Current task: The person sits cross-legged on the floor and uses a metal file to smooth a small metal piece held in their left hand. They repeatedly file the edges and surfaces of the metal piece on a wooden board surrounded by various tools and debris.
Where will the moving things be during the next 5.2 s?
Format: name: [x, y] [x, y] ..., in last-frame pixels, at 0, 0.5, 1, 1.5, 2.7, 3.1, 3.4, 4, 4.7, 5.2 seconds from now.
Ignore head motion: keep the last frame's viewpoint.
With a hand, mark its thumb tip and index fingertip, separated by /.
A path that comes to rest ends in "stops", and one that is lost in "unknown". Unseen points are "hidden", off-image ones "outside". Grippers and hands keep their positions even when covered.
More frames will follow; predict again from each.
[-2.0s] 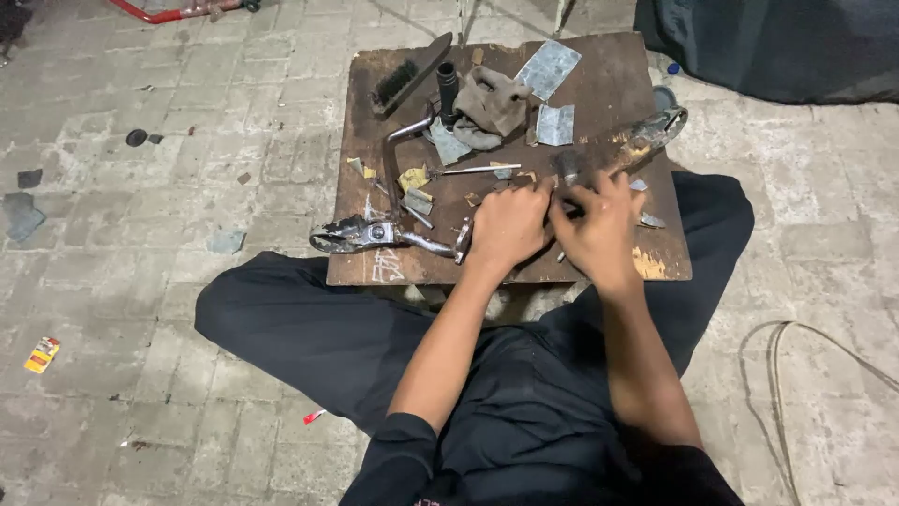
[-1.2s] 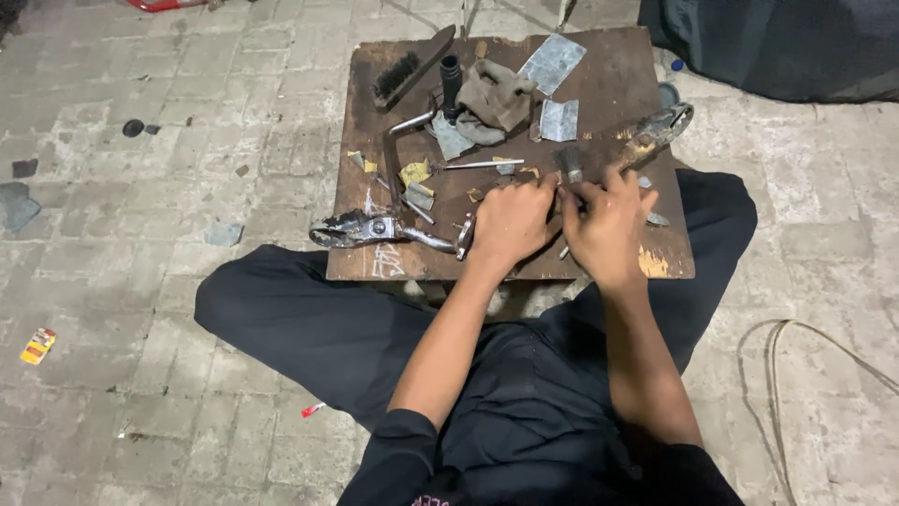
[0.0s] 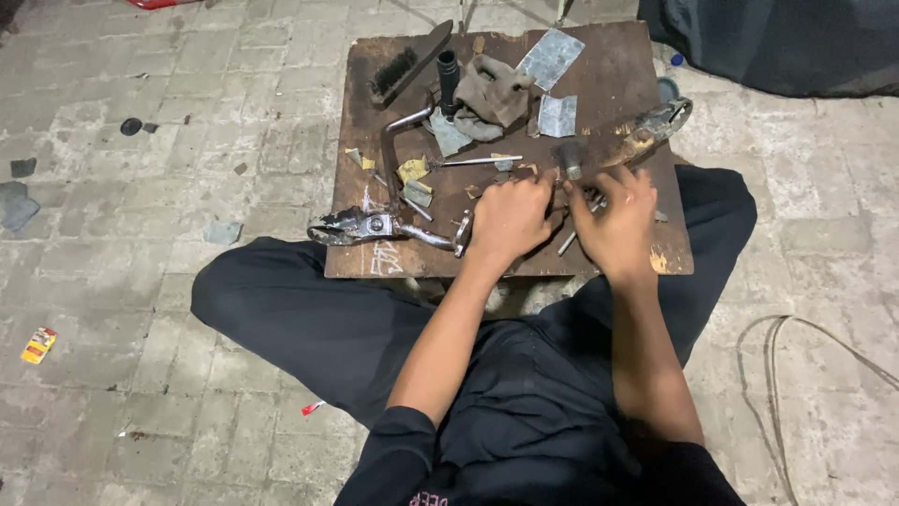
small worn sandpaper piece: [590, 188] [614, 183] [617, 179] [593, 185] [588, 195] [584, 190] [569, 191] [602, 185] [588, 192] [567, 189]
right hand: [566, 187]/[581, 198] [595, 174]/[597, 179] [599, 170]/[599, 176] [584, 183]/[588, 180] [579, 205]/[584, 202] [575, 195]/[577, 198] [582, 198]/[569, 200] [593, 186]/[601, 197] [579, 191]/[589, 193] [575, 204]/[570, 202]

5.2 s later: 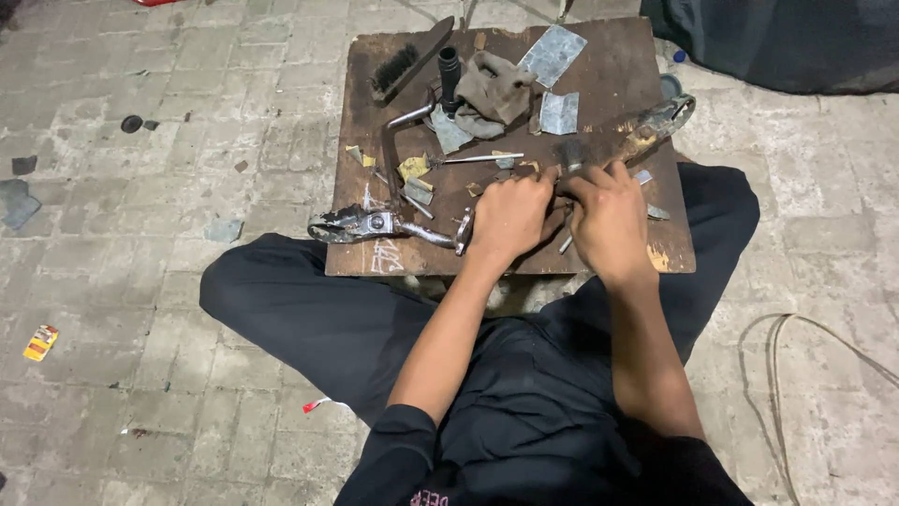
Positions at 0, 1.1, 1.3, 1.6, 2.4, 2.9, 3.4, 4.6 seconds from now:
small worn sandpaper piece: [566, 187] [567, 189] [583, 189] [578, 193] [591, 188] [578, 194] [577, 190] [565, 188]
right hand: [574, 202]/[569, 200] [576, 203]/[565, 200] [588, 199]/[576, 195] [584, 201]/[575, 197] [586, 191]/[579, 191] [574, 205]/[572, 194] [559, 191]/[572, 194] [575, 198]/[554, 195]

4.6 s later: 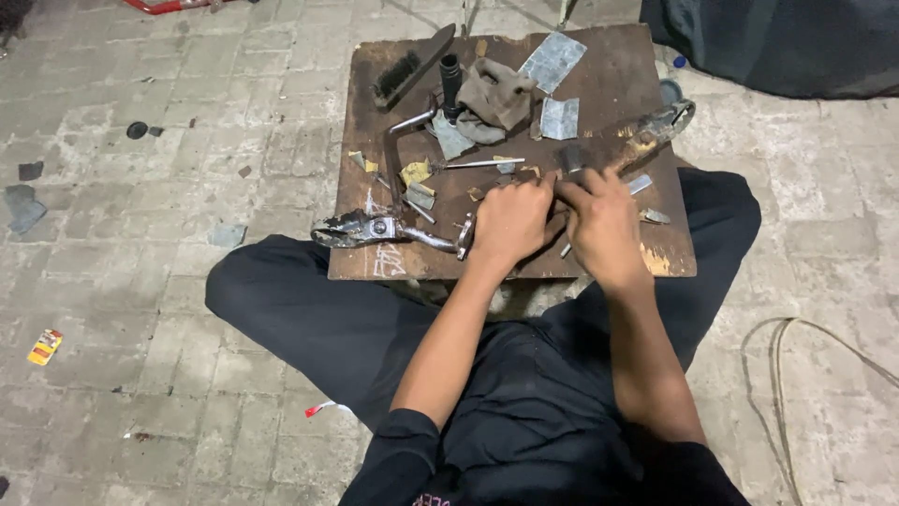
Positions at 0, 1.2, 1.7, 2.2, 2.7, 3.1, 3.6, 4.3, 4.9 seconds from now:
small worn sandpaper piece: [566, 190] [587, 187] [566, 192] [587, 189] [594, 188] [587, 188] [568, 191] [571, 190] [589, 187]
right hand: [577, 200]/[555, 197] [580, 189]/[575, 192] [558, 197]/[556, 199] [581, 187]/[577, 192] [590, 187]/[594, 193] [582, 188]/[578, 192] [576, 203]/[564, 196] [575, 193]/[578, 197] [586, 187]/[586, 191]

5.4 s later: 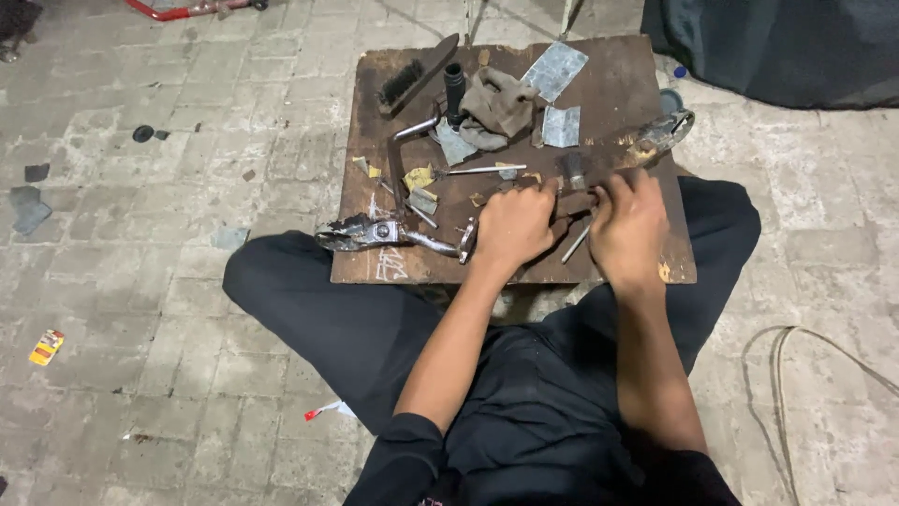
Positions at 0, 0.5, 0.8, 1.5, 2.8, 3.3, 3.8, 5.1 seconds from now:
small worn sandpaper piece: [603, 190] [595, 192] [600, 186] [578, 191] [574, 199] [563, 178] [562, 179] [568, 183]
left hand: [537, 228]/[545, 187] [537, 226]/[546, 184] [537, 225]/[546, 185] [549, 226]/[549, 184] [561, 204]/[555, 198] [567, 193]/[561, 194] [566, 196]/[558, 196] [566, 197]/[564, 190]
right hand: [596, 187]/[600, 192] [593, 191]/[588, 196] [599, 186]/[598, 182] [564, 203]/[574, 194] [581, 196]/[582, 189] [618, 179]/[621, 170] [613, 182]/[617, 172] [613, 191]/[595, 174]

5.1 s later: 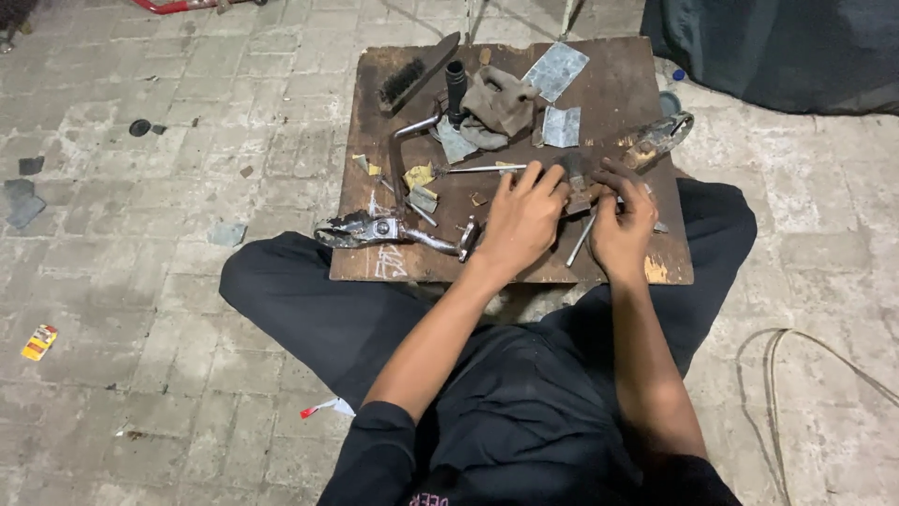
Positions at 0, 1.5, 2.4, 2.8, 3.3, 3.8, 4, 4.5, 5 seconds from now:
small worn sandpaper piece: [565, 184] [582, 181] [582, 180] [581, 181] [584, 183] [579, 194] [578, 194] [575, 188] [575, 182]
left hand: [562, 198]/[561, 191] [579, 199]/[577, 191] [589, 194]/[582, 186] [580, 199]/[578, 192] [583, 199]/[583, 195] [577, 202]/[572, 203] [571, 198]/[570, 199] stops

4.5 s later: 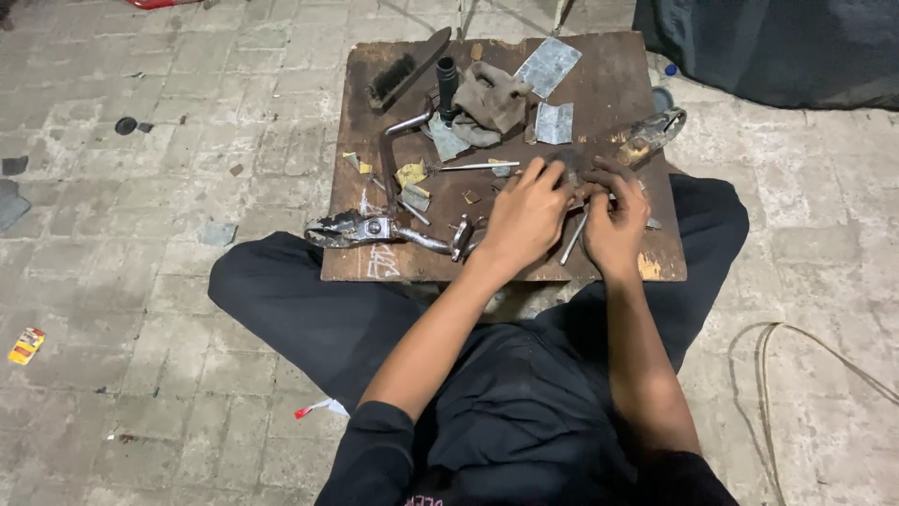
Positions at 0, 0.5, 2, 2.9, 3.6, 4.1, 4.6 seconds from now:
right hand: [601, 192]/[582, 179] [600, 191]/[582, 177] [600, 191]/[582, 179] [584, 192]/[574, 186] [578, 195]/[578, 194] [586, 190]/[586, 186] [586, 190]/[586, 185]

